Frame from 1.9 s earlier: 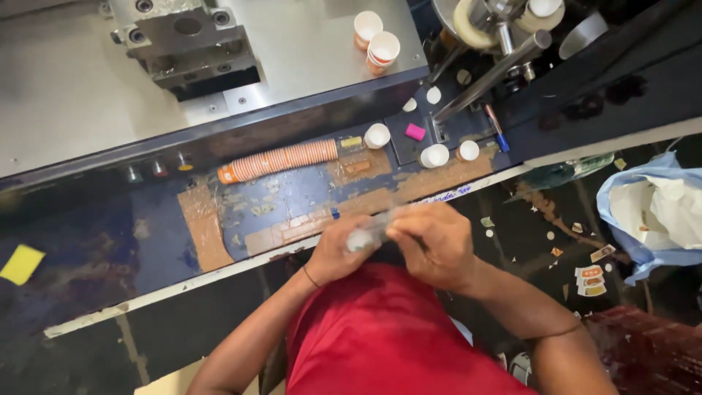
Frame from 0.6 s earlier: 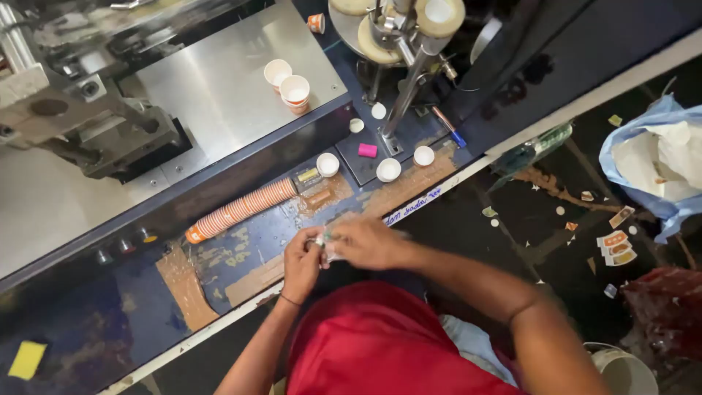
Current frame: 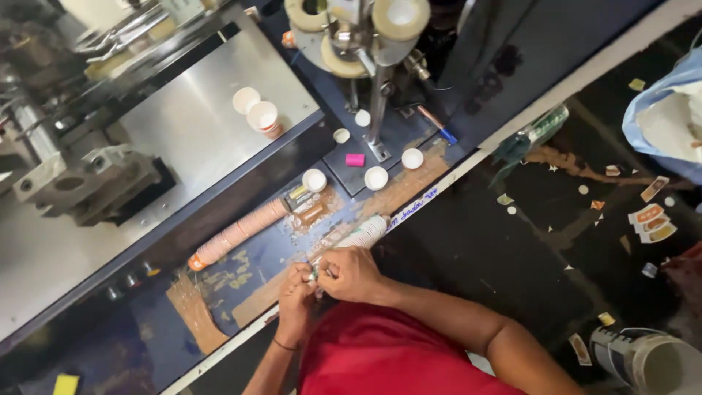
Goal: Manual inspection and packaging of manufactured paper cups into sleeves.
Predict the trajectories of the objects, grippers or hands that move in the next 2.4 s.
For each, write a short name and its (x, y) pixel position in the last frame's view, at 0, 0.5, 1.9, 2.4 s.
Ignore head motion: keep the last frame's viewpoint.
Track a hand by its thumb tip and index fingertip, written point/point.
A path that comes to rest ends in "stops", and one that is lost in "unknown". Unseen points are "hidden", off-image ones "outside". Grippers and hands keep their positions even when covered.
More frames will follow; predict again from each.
plastic-wrapped sleeve of paper cups: (351, 242) (333, 252) outside outside
left hand: (312, 282)/(314, 282) (332, 255)/(330, 245) (288, 390)/(290, 391) outside
right hand: (322, 270)/(330, 270) (334, 276)/(328, 237) (175, 239)/(162, 229) (224, 245)/(220, 234)

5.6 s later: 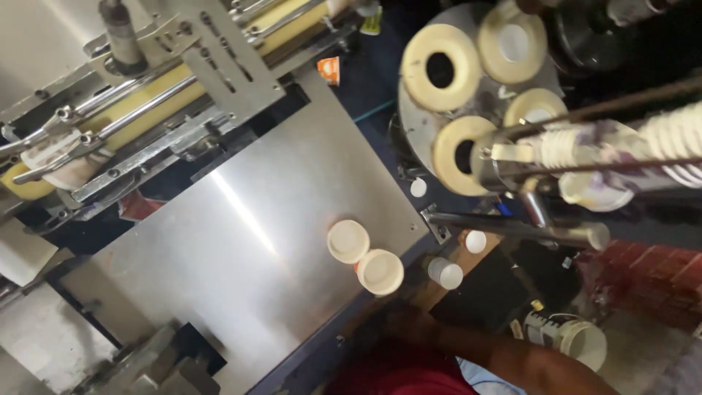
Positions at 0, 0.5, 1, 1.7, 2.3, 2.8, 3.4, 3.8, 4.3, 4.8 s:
single white floral paper cup: hidden hidden (638, 125) (543, 394) outside outside outside outside outside outside
stack of white cups with purple leaf print: (647, 148) (647, 148) (647, 148) (647, 148) (647, 148) (647, 148) (647, 148) (580, 88) outside hidden
right hand: (395, 331)/(397, 329) (526, 244)/(527, 231) (629, 144)/(625, 133) (570, 369)/(543, 381) outside/(508, 365) outside/(617, 369) (588, 92)/(585, 82) (519, 47)/(530, 29) unknown

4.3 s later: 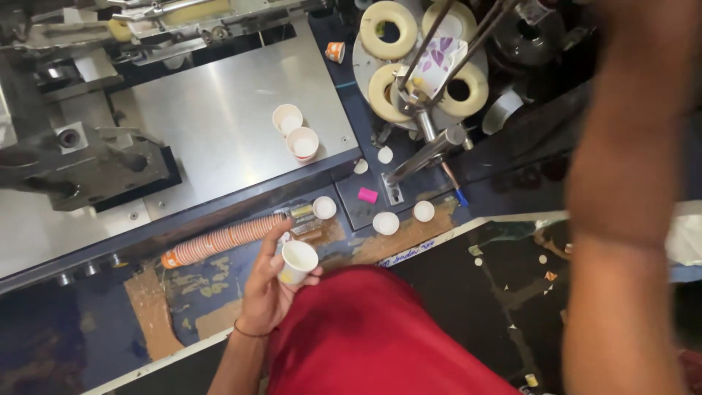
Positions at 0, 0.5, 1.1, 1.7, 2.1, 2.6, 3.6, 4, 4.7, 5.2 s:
single white floral paper cup: (297, 262) (317, 251) hidden hidden hidden hidden hidden hidden hidden hidden
stack of white cups with purple leaf print: (425, 71) (393, 202) (308, 236) (311, 240) (313, 245) (278, 293) (265, 255) (276, 256) (273, 243) (279, 276)
left hand: (280, 255)/(290, 232) (298, 248)/(323, 220) (328, 276)/(286, 218) (321, 278)/(286, 238) (322, 277)/(290, 247) (302, 304)/(291, 251) (260, 255)/(300, 243) (267, 248)/(299, 236) (263, 284)/(281, 276) (280, 264)/(292, 258)

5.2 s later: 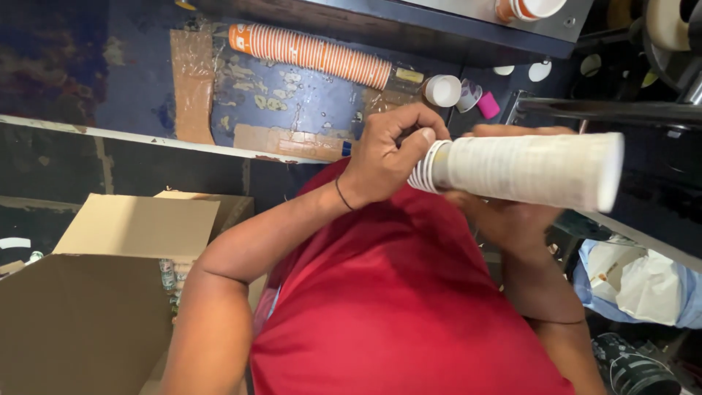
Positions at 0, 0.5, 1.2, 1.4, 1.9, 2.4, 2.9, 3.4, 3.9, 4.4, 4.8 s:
stack of white cups with purple leaf print: (516, 169) hidden (585, 191) (590, 168) (436, 137) (416, 138) stops
short stack of orange paper cups: (442, 91) (442, 91) (442, 91) (442, 91) (442, 91) (451, 87) (453, 111) (459, 140) (473, 155) (473, 165) (463, 160)
short stack of green and yellow paper cups: (493, 149) (493, 149) (493, 149) (493, 149) (493, 149) (517, 156) (549, 141) (523, 112) (535, 157) (528, 174) (576, 166)
left hand: (427, 132)/(440, 134) (422, 144)/(439, 147) (428, 127)/(443, 129) (427, 156)/(452, 143) (382, 151)/(397, 122) (452, 106)/(462, 57) (451, 91)/(472, 102) (478, 131)/(477, 124) (486, 187)/(498, 126) (482, 195)/(514, 147) (475, 195)/(491, 137)
right hand: (445, 194)/(513, 132) (565, 192)/(634, 108) (471, 219)/(530, 164) (509, 176)/(531, 115) (427, 158)/(427, 155) (528, 164)/(543, 144) (570, 151)/(579, 128) (530, 121)/(573, 100) (506, 174)/(558, 130) (494, 193)/(555, 154) (570, 188)/(570, 140)

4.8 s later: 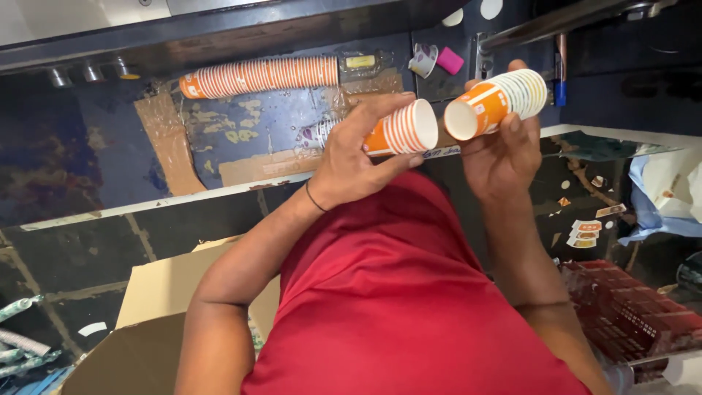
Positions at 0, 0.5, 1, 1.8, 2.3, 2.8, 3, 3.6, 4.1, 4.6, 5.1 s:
short stack of orange paper cups: (403, 128) (441, 122) (451, 120) (457, 115) (443, 116) (414, 111) (406, 109) stops
short stack of green and yellow paper cups: (522, 93) (543, 86) (538, 99) (524, 100) (506, 100) (454, 104) (442, 100) (427, 110) stops
few nested orange paper cups: hidden hidden hidden hidden hidden hidden hidden hidden (362, 31) (347, 89) (337, 84)
left hand: (419, 161)/(409, 99) (421, 166)/(410, 97) (420, 170)/(408, 102) (389, 161)/(368, 125) (382, 161)/(347, 129) (276, 140)/(281, 137) (290, 134)/(297, 130) (283, 134)/(282, 128) (325, 111)/(308, 75) (335, 73)/(349, 44) (319, 43)/(335, 45)
right hand: (513, 121)/(511, 67) (521, 115)/(539, 54) (476, 134)/(541, 72) (475, 130)/(516, 78) (459, 130)/(503, 81) (425, 114)/(477, 87) (430, 104)/(443, 93) (433, 91)/(457, 70) (374, 53)/(382, 31) outside outside

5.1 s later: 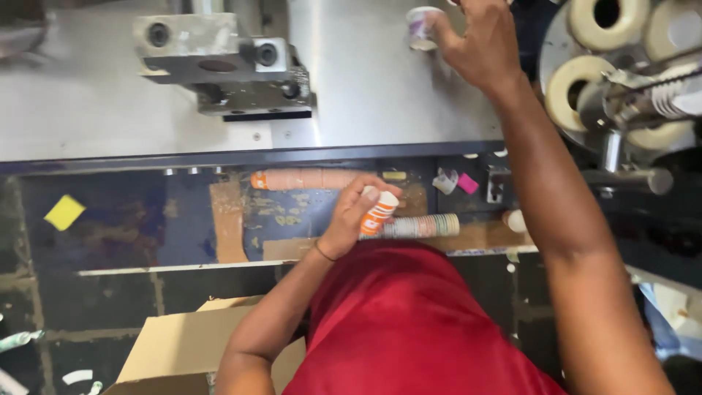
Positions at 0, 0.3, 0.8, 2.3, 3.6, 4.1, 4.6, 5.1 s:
few nested orange paper cups: (378, 211) (364, 202) (397, 208) (367, 217) (381, 141) (376, 102) (380, 98) (376, 96)
single orange paper cup: (434, 78) (411, 83) hidden hidden hidden hidden hidden hidden
white paper cup with purple print: (423, 29) (402, 100) hidden hidden hidden hidden hidden hidden
left hand: (373, 190)/(383, 188) (363, 182)/(375, 169) (400, 194)/(407, 171) (364, 200)/(372, 193) (383, 135)/(383, 116) (377, 88)/(378, 79) (386, 86)/(387, 76) (380, 82)/(380, 74)
right hand: (433, 23)/(451, 10) (394, 111)/(406, 92) (411, 228)/(415, 190) outside outside unknown

